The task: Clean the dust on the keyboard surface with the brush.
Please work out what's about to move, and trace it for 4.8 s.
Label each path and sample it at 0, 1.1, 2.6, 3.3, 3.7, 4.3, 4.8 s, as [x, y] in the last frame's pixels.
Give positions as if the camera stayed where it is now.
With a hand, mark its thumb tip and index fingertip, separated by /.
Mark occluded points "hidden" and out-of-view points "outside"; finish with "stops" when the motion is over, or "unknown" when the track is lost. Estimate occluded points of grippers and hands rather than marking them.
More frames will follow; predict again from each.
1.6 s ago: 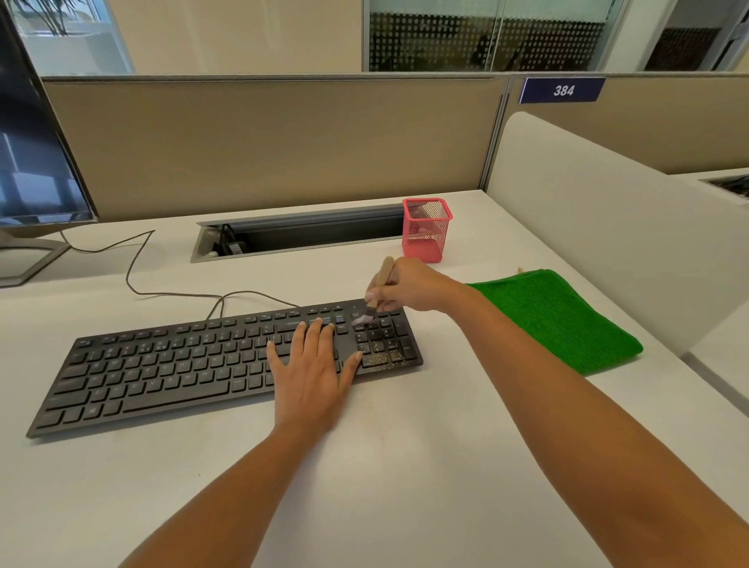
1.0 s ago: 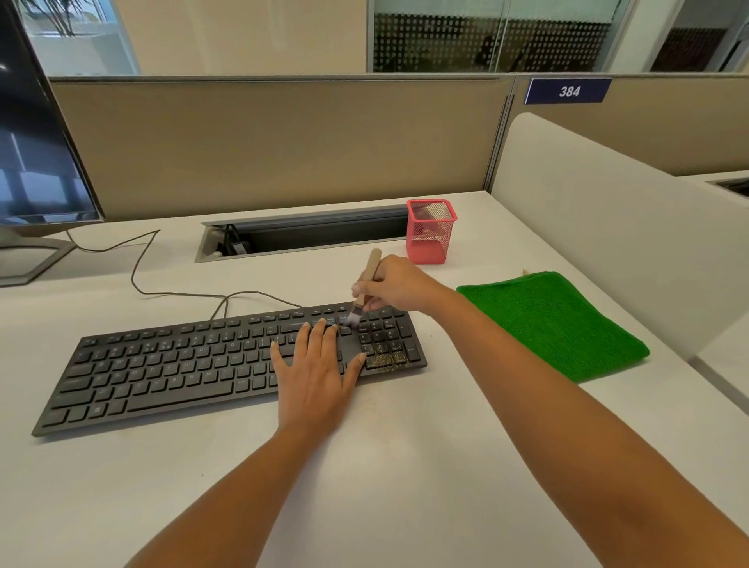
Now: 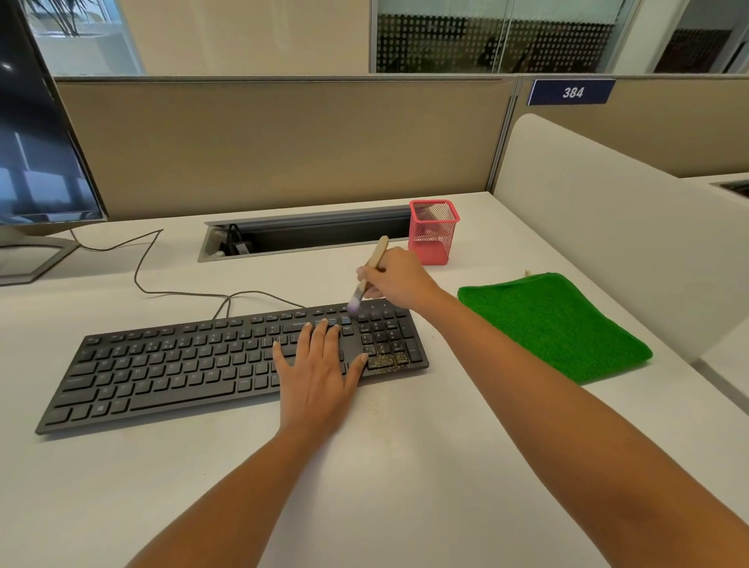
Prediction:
small wooden-handled brush: [369, 275] [395, 274] [415, 303] [395, 274] [391, 313] [395, 301] [409, 281]
right hand: [359, 266]/[366, 273] [385, 269]/[393, 273] [407, 291]/[413, 304] [387, 263]/[393, 278] [375, 309]/[385, 312] [389, 298]/[396, 310] [398, 275]/[405, 281]

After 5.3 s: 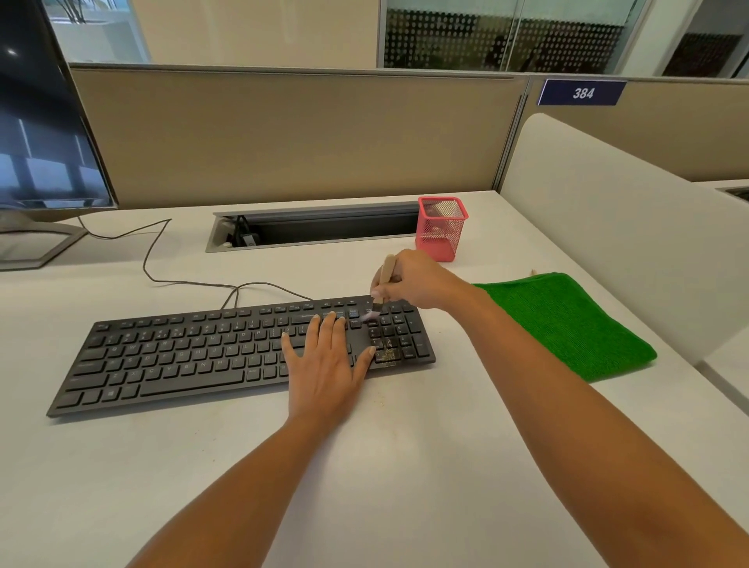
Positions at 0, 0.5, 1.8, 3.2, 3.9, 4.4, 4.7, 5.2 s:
small wooden-handled brush: [382, 287] [425, 271] [409, 297] [406, 291] [415, 286] [404, 306] [384, 304] [419, 292]
left hand: [372, 343]/[339, 313] [371, 344]/[339, 312] [373, 345]/[339, 312] [372, 343]/[338, 312] [391, 362]/[339, 312] stops
right hand: [370, 288]/[368, 288] [415, 261]/[425, 267] [398, 300]/[403, 299] [393, 286]/[400, 292] [404, 282]/[411, 283] [393, 304]/[398, 306] [372, 304]/[371, 305] [412, 282]/[418, 291]

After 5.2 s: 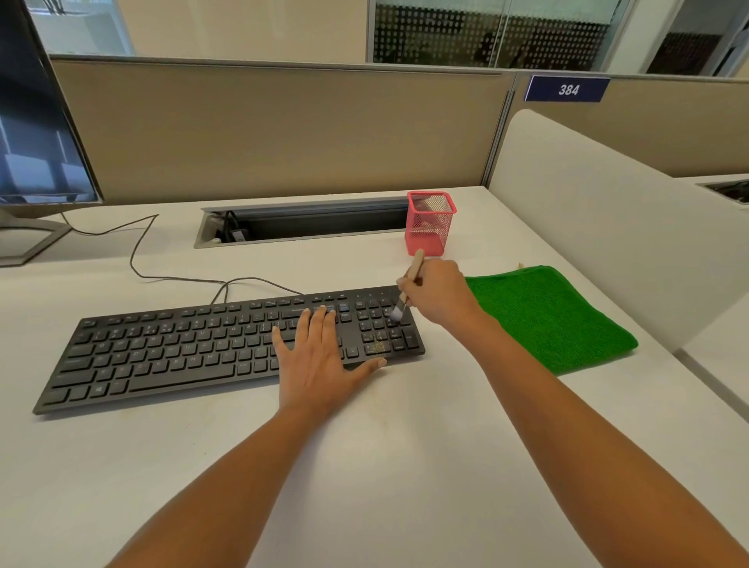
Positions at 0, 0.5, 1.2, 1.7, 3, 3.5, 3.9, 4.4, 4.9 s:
small wooden-handled brush: [408, 285] [409, 294] [425, 283] [422, 316] [408, 296] [420, 300] [395, 311] [403, 305] [411, 320]
right hand: [401, 275]/[407, 284] [399, 290]/[400, 295] [418, 270]/[423, 279] [417, 307]/[418, 314] [399, 288]/[407, 291] [407, 295]/[408, 302] [380, 309]/[379, 311] [391, 300]/[389, 306] [405, 307]/[410, 315]

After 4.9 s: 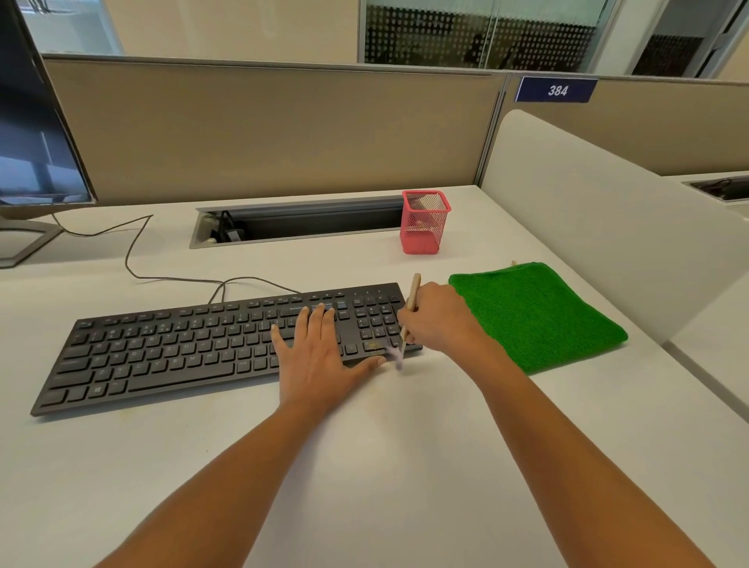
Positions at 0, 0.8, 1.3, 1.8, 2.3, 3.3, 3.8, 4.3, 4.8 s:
small wooden-handled brush: [408, 316] [405, 305] [402, 291] [403, 291] [394, 288] [381, 308] [394, 305] [427, 302] [447, 317]
right hand: [403, 303]/[408, 311] [394, 303]/[400, 311] [392, 282]/[393, 290] [396, 279]/[396, 292] [387, 275]/[390, 290] [369, 300]/[374, 313] [386, 290]/[392, 303] [423, 289]/[415, 306] [445, 303]/[436, 313]

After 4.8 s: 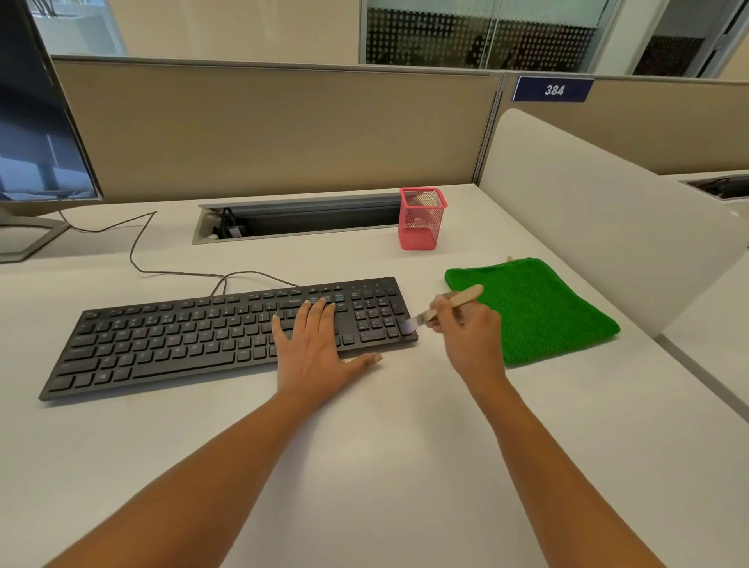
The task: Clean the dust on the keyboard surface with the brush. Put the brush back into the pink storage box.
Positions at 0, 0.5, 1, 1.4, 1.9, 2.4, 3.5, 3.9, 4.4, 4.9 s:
small wooden-handled brush: [441, 308] [414, 330] [413, 329] [402, 315] [395, 316] [420, 336] [310, 385] [320, 374] [374, 386] [510, 429]
left hand: [380, 352]/[330, 300] [348, 365]/[298, 312] [319, 377]/[269, 324] [320, 376]/[270, 325] [320, 377]/[270, 325] [320, 377]/[270, 324] [244, 392]/[200, 350] [213, 417]/[178, 360] [250, 395]/[215, 349] [304, 368]/[276, 327]
right hand: [439, 294]/[431, 305] [410, 318]/[400, 324] [409, 317]/[398, 321] [402, 302]/[389, 309] [391, 306]/[382, 315] [413, 328]/[404, 331] [298, 380]/[291, 374] [309, 364]/[303, 368] [368, 385]/[362, 379] [497, 454]/[499, 429]

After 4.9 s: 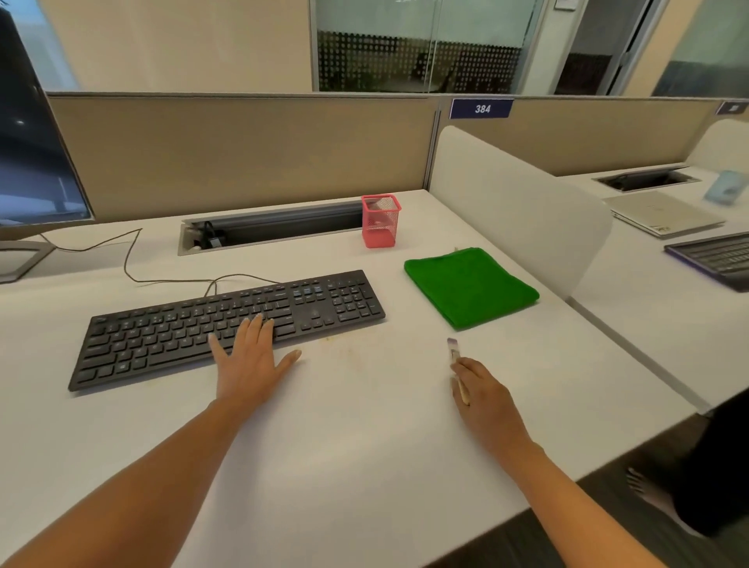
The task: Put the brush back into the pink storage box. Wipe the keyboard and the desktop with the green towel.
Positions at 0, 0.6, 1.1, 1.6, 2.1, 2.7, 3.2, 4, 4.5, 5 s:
green towel: [470, 286] [470, 286] [476, 278] [391, 221] [262, 265] [214, 294] [186, 315] [211, 323] [155, 326] [323, 298]
left hand: [295, 344]/[268, 315] [312, 327]/[282, 297] [311, 315]/[279, 294] [334, 272]/[300, 233] [235, 241]/[225, 235] [136, 284]/[137, 283] [106, 341]/[94, 319] [48, 338]/[46, 319] [66, 334]/[64, 317] [115, 346]/[104, 326]
right hand: [451, 393]/[451, 374] [446, 305]/[452, 301] [455, 281]/[451, 282] [407, 183]/[394, 177] [252, 222]/[268, 203] [225, 329]/[212, 295] [148, 338]/[147, 302] [186, 341]/[174, 308] [120, 339]/[109, 308] [287, 294]/[297, 272]

